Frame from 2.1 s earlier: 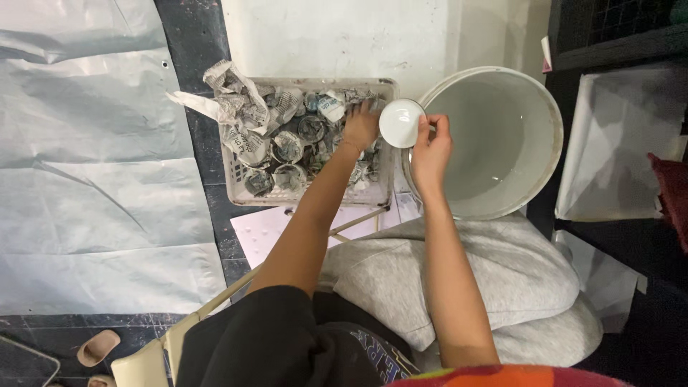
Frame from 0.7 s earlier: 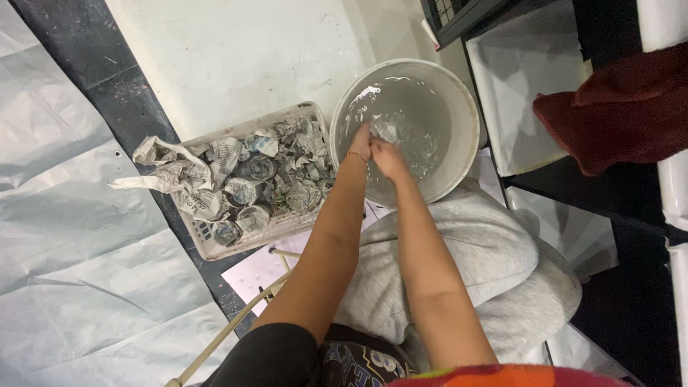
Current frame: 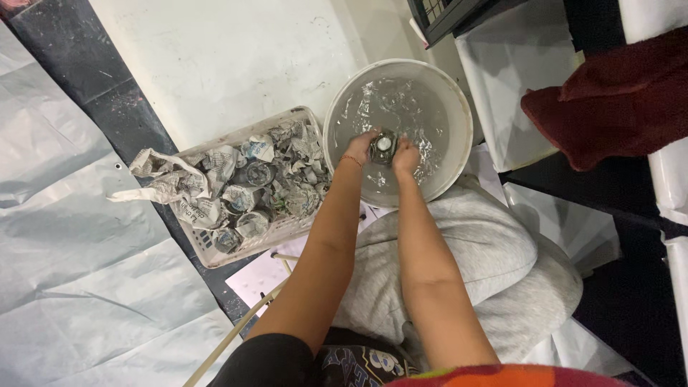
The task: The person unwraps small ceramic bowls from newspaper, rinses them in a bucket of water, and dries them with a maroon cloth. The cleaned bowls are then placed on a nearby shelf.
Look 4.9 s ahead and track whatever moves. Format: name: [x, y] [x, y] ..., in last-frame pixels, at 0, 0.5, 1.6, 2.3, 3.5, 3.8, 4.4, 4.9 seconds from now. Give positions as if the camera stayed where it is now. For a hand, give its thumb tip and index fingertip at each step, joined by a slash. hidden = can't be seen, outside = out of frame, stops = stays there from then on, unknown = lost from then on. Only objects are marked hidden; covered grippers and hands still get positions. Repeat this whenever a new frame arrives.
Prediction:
small green striped bowl with white interior: [383, 146] [380, 150] [379, 142] [389, 146] [388, 137] [384, 155] [412, 144] hidden
maroon cloth: [613, 108] [613, 108] [613, 108] [613, 108] [613, 108] [613, 108] [580, 166] [409, 167]
left hand: [386, 114]/[395, 113] [380, 115]/[392, 120] [368, 109]/[384, 126] [385, 116]/[397, 134] [397, 127]/[399, 122] [410, 157]/[398, 130] [385, 110]/[436, 109] [376, 148]/[407, 134]
right hand: [399, 128]/[397, 138] [379, 149]/[378, 139] [389, 142]/[389, 133] [392, 143]/[395, 133] [413, 124]/[414, 114] [439, 125]/[447, 113] [549, 229]/[619, 223] [381, 179]/[396, 153]

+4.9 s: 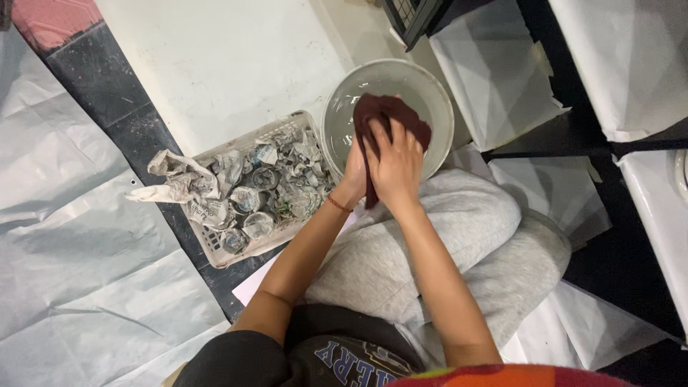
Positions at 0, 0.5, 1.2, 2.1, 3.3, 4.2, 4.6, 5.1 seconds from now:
small green striped bowl with white interior: hidden hidden [396, 168] [450, 240] [327, 375] [327, 366] [327, 362] [339, 356]
maroon cloth: [389, 129] [366, 162] [395, 187] [432, 268] outside outside [317, 383] outside
left hand: [362, 122]/[389, 112] [345, 136]/[371, 135] [352, 163]/[373, 166] [379, 288]/[394, 272] [299, 372]/[349, 348] [275, 360]/[361, 348] [284, 365]/[348, 317] [309, 354]/[355, 318]
right hand: [366, 141]/[377, 118] [375, 112]/[377, 122] [453, 163]/[437, 143] [528, 272]/[511, 234] [308, 380]/[337, 383] outside [312, 376]/[324, 371] [322, 386]/[333, 381]

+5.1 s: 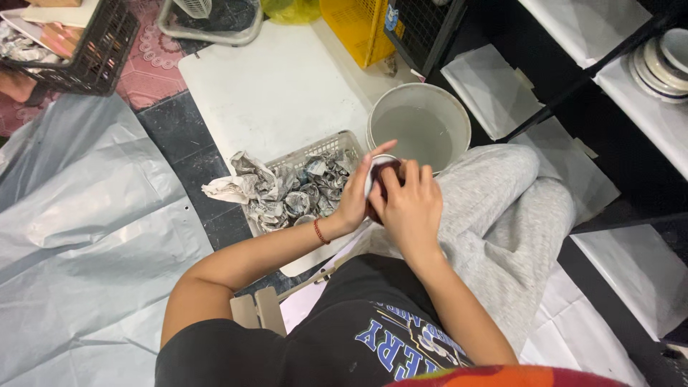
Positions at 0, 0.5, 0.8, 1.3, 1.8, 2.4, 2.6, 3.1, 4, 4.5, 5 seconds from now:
small green striped bowl with white interior: [384, 175] [391, 163] [404, 168] [404, 171] [389, 186] [383, 162] [390, 160] [386, 160] [380, 153] [404, 176] [439, 169]
maroon cloth: [385, 181] [423, 172] [433, 185] [402, 193] [414, 188] [400, 195] [388, 198] [407, 187] [435, 200] [423, 163] [474, 169]
left hand: [365, 155]/[394, 144] [370, 141]/[395, 134] [381, 160]/[402, 146] [387, 171]/[417, 137] [381, 156]/[413, 146] [366, 144]/[392, 141] [373, 150]/[401, 141] [367, 136]/[402, 126] [360, 128]/[399, 120] [398, 157]/[419, 163] [448, 139]/[455, 141]
right hand: [374, 187]/[383, 175] [422, 175]/[430, 147] [417, 183]/[433, 176] [386, 198]/[401, 188] [411, 170]/[418, 163] [387, 194]/[399, 183] [381, 189]/[388, 176] [397, 173]/[405, 164] [460, 165]/[423, 163] [417, 177]/[423, 151] [488, 142]/[484, 138]

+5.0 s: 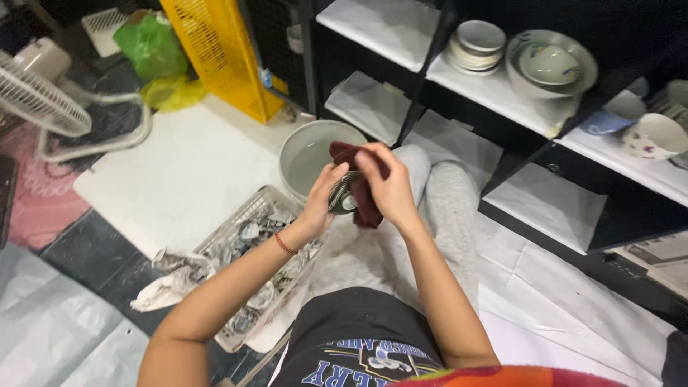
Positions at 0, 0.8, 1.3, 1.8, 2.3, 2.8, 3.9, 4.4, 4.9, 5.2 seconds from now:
small green striped bowl with white interior: [346, 193] [338, 179] [349, 184] [344, 191] [411, 170] [493, 60] hidden hidden hidden hidden
maroon cloth: [363, 185] [348, 194] [341, 198] [383, 206] [430, 210] [487, 127] [480, 117] [402, 152] [395, 51] [352, 100]
small gray dish with dark rim: [480, 37] [480, 37] [480, 37] [480, 37] [480, 37] [480, 37] [483, 53] [482, 66] stops
left hand: [340, 167]/[350, 165] [327, 175]/[356, 154] [316, 175]/[352, 156] [330, 184]/[341, 165] [388, 167]/[396, 155] [469, 69]/[476, 58] [479, 60]/[461, 51] [400, 112]/[398, 112] [361, 78]/[355, 62] [330, 142]/[328, 130]
right hand: [360, 159]/[359, 156] [336, 206]/[343, 191] [331, 210]/[338, 202] [374, 191]/[371, 166] [422, 190]/[425, 176] [484, 94]/[509, 63] [470, 92]/[506, 48] [410, 114]/[411, 105] [381, 85]/[398, 45] [346, 112]/[359, 73]

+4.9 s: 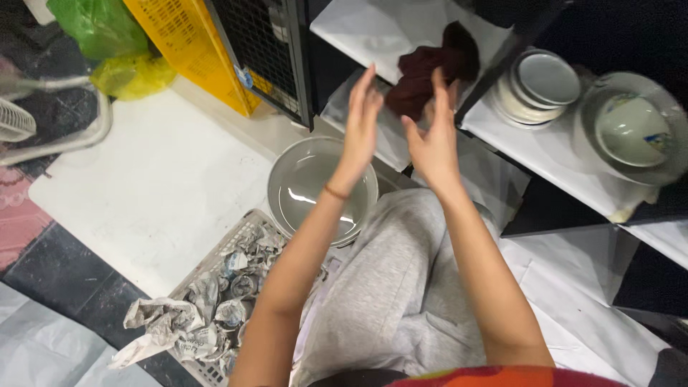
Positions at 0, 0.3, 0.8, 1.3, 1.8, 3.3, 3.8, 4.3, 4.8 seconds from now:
maroon cloth: [432, 73] [452, 147] stops
crumpled newspaper wrapper: hidden hidden [237, 284] [290, 297] [290, 298] [243, 272] [254, 270] [250, 275] [273, 281]
left hand: [375, 94]/[368, 65] [323, 178]/[321, 155] [201, 252]/[231, 214] [302, 305]/[291, 303] [296, 304]/[284, 297] [234, 287]/[236, 275] [236, 283]/[256, 288] [226, 294]/[250, 282] [256, 278]/[247, 288]
right hand: [404, 117]/[438, 66] [349, 158]/[374, 113] [323, 177]/[290, 173] [256, 253]/[251, 254] [273, 271]/[275, 267] [261, 278]/[243, 267] [263, 248]/[270, 236] [261, 274]/[261, 264] [274, 222]/[281, 222]

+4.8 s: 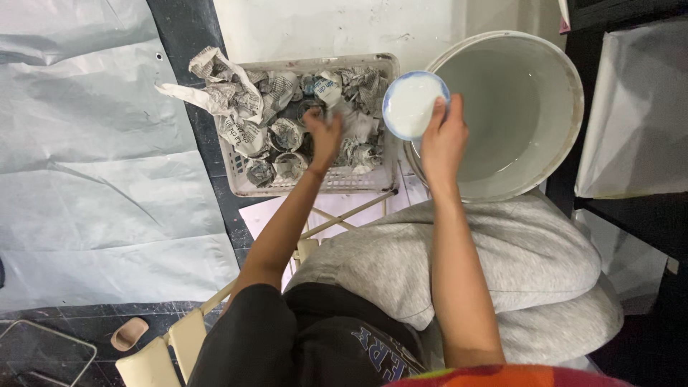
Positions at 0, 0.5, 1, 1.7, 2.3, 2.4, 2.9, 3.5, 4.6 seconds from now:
small blue-rimmed white bowl: [415, 105] [413, 104] [478, 99] [475, 114] [463, 128] [462, 129] [468, 120] [465, 105] [480, 109]
crumpled newspaper wrapper: [349, 124] [363, 93] stops
left hand: [340, 108]/[320, 106] [373, 108]/[371, 84] [407, 123]/[417, 116] [475, 85]/[491, 100] [474, 96]/[494, 107] [475, 93]/[496, 103] [474, 87]/[484, 86] [474, 88]/[467, 103] [493, 84]/[497, 96]
right hand: [439, 99]/[440, 103] [437, 95]/[440, 102] [491, 108]/[495, 113] [468, 118]/[487, 116] [480, 115]/[483, 124] [481, 116]/[479, 123] [479, 112]/[487, 111] [460, 107]/[471, 105] [458, 124]/[471, 107]

